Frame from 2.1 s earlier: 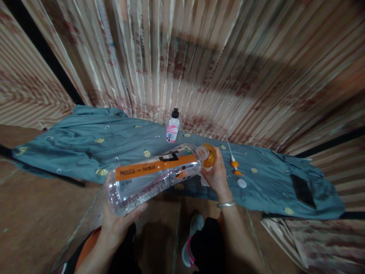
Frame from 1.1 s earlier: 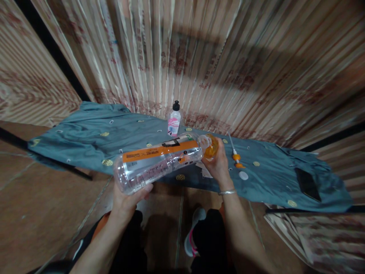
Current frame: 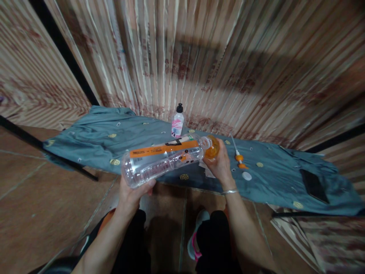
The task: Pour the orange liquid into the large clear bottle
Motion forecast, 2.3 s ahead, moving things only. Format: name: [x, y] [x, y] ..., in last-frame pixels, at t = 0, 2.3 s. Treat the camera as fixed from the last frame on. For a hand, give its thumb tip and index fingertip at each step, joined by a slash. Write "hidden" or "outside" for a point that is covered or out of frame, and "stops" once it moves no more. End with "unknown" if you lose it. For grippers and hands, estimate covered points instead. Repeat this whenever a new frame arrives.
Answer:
left hand: [155, 179]/[140, 164] [154, 178]/[138, 155]

